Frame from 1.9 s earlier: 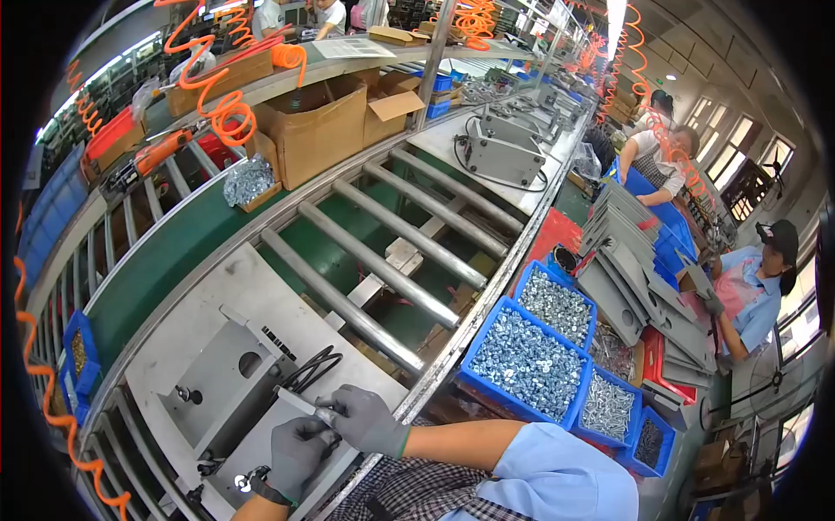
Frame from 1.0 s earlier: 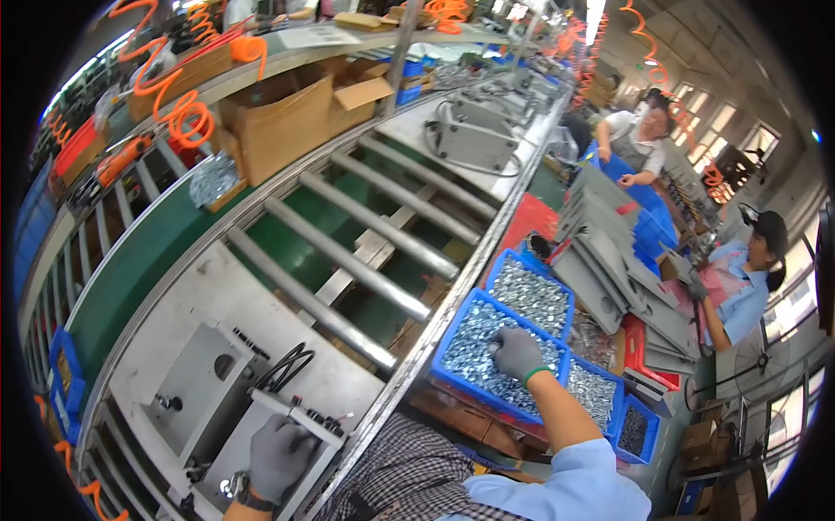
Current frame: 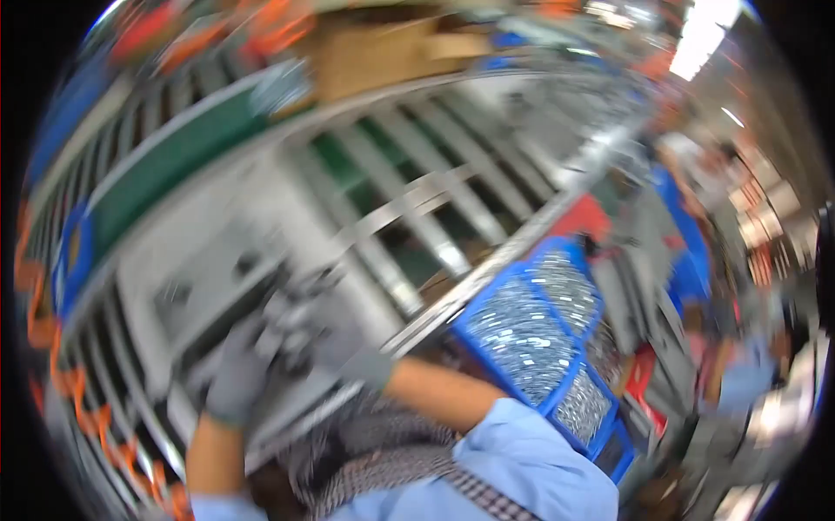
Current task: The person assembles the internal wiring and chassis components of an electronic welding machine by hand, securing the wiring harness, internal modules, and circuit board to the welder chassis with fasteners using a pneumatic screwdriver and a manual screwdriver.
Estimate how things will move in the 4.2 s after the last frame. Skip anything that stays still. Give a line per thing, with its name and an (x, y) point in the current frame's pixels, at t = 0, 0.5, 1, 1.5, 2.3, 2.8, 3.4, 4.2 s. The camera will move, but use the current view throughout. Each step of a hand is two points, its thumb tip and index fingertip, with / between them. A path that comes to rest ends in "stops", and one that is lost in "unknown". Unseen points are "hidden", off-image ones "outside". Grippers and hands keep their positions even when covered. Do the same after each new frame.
left hand: (272, 318)/(284, 319) (287, 323)/(288, 305) (337, 349)/(339, 349) (317, 368)/(319, 365) (326, 367)/(325, 367) (324, 371)/(315, 368) (326, 374)/(320, 370) (356, 364)/(342, 366)
right hand: (297, 335)/(289, 315) (336, 332)/(334, 308) (329, 330)/(339, 310) (302, 349)/(308, 323) (305, 342)/(312, 319) (301, 345)/(308, 320) (303, 348)/(310, 323) (332, 329)/(333, 314)

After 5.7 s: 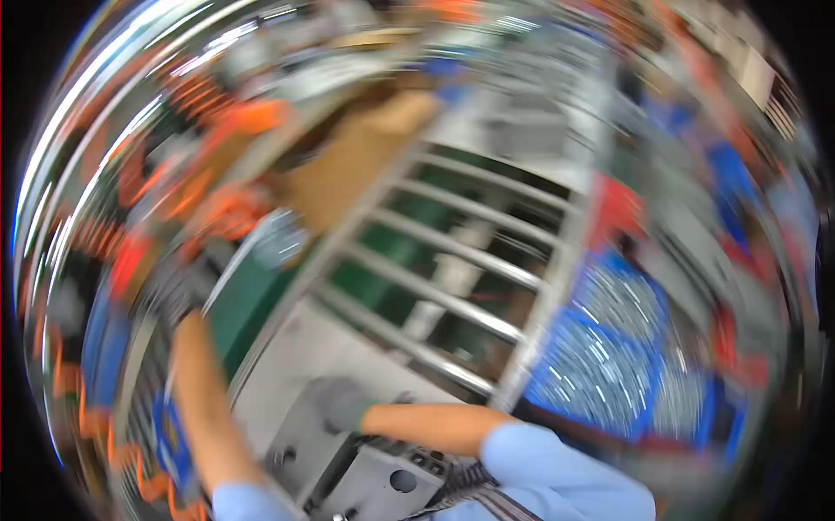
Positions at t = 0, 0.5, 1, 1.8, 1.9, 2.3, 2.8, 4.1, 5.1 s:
orange pneumatic angle screwdriver: hidden (160, 379) (236, 423) (274, 402) (270, 406) (265, 413) (275, 416) (269, 408) (324, 471)
left hand: (192, 248)/(177, 230) (169, 378)/(165, 338) (235, 423)/(248, 404) (291, 413)/(288, 391) (285, 414)/(282, 392) (286, 426)/(283, 395) (309, 437)/(294, 399) (283, 416)/(281, 384) (356, 474)/(343, 449)
right hand: (334, 418)/(320, 394) (251, 399)/(222, 346) (395, 367)/(392, 361) (349, 387)/(343, 370) (348, 386)/(344, 370) (351, 387)/(343, 370) (352, 390)/(342, 375) (364, 377)/(355, 360) (412, 445)/(395, 419)

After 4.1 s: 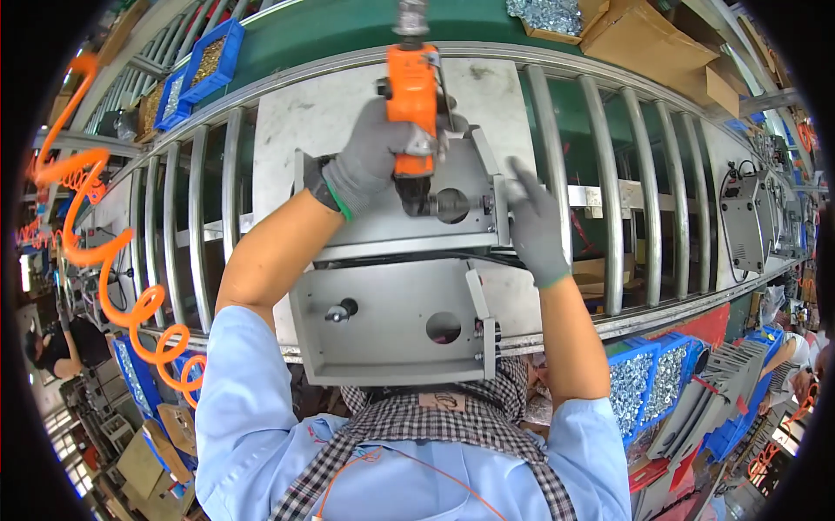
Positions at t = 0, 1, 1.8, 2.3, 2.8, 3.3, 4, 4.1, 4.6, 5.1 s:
orange pneumatic angle screwdriver: (412, 120) (419, 264) (429, 282) (417, 275) outside stops
left hand: (417, 145)/(435, 108) (444, 292)/(452, 248) (447, 312)/(463, 269) (437, 301)/(440, 235) outside (511, 62)/(520, 39) (538, 265)/(558, 251) (520, 258)/(542, 244) (551, 324)/(564, 303) (535, 331)/(547, 320)
right hand: (519, 190)/(517, 164) (504, 302)/(497, 254) (504, 300)/(497, 253) (491, 299)/(488, 259) (468, 296)/(465, 262) (454, 285)/(456, 251) (565, 493)/(566, 498) (570, 481)/(572, 486) (566, 490)/(560, 491) (593, 474)/(595, 476)

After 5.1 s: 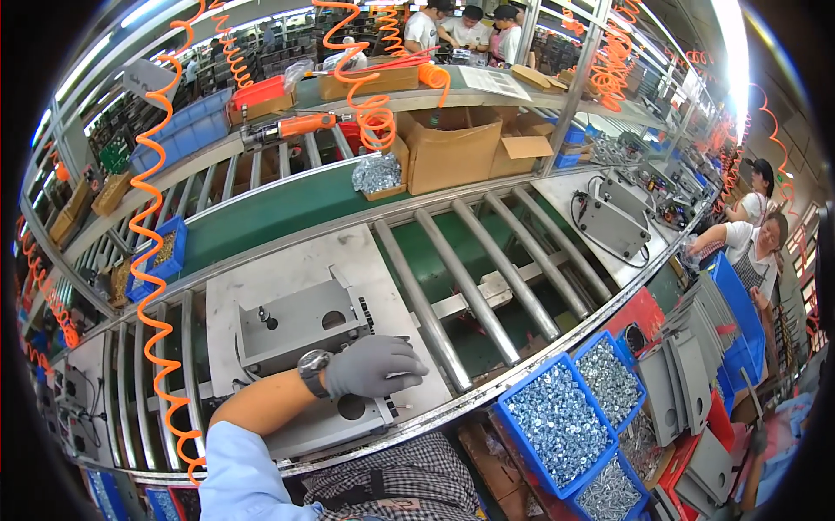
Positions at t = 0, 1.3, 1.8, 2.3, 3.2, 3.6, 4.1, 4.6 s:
left hand: (418, 384)/(424, 372) (359, 328)/(352, 335) (361, 322)/(359, 326) (357, 317)/(355, 307) (374, 395)/(370, 397) (378, 398)/(378, 396) (384, 395)/(381, 387) (290, 477)/(267, 463)
right hand: (628, 504)/(633, 505) (376, 286)/(374, 283) (367, 284)/(365, 281) (374, 295)/(371, 288) (383, 361)/(384, 347) (387, 364)/(386, 351) (385, 363)/(384, 351) (329, 396)/(325, 383)

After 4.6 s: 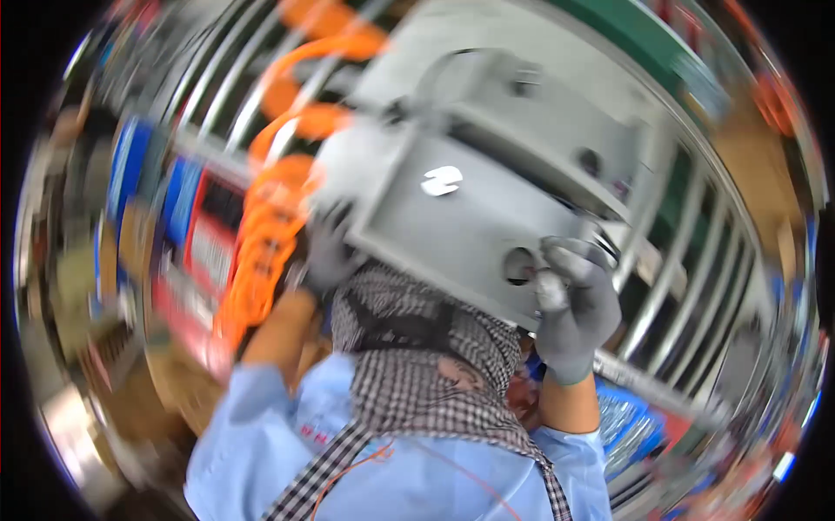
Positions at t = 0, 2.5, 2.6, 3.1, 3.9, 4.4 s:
black wire-feed motor with red leads: hidden hidden hidden (686, 303) (727, 295) (676, 242)
black wire-feed motor with red leads: hidden (254, 355) (263, 350) (572, 345) (518, 266) (518, 266)
left hand: (366, 235)/(357, 203) (297, 420)/(300, 405) (298, 427)/(304, 410) (639, 260)/(647, 227) (664, 256)/(702, 222) (639, 233)/(656, 203)
right hand: (547, 275)/(556, 255) (382, 289)/(363, 266) (395, 281)/(362, 257) (688, 351)/(688, 246) (660, 372)/(765, 277) (646, 280)/(722, 221)

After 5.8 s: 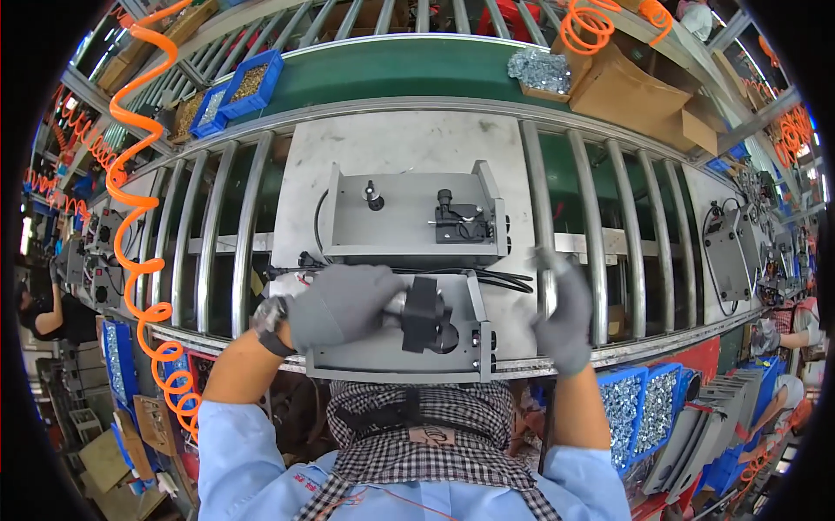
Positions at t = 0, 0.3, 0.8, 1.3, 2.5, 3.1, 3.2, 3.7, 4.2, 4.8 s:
black wire-feed motor with red leads: (420, 314) (496, 304) (478, 310) (528, 350) (471, 331) (477, 321) (481, 314) hidden hidden hidden
left hand: (386, 321)/(402, 292) (448, 313)/(464, 285) (462, 317)/(462, 283) (452, 318)/(457, 306) (458, 341)/(459, 304) (439, 316)/(462, 269) (439, 312)/(462, 262) (434, 297)/(451, 255) (435, 263)/(449, 245) (405, 269)/(434, 257)
right hand: (515, 294)/(546, 235) (481, 341)/(532, 242) (467, 326)/(516, 237) (524, 354)/(523, 299) (466, 361)/(499, 320) (581, 498)/(594, 500) (573, 501)/(583, 502) (582, 493)/(585, 490) (584, 475)/(585, 480) (585, 479)/(589, 476)

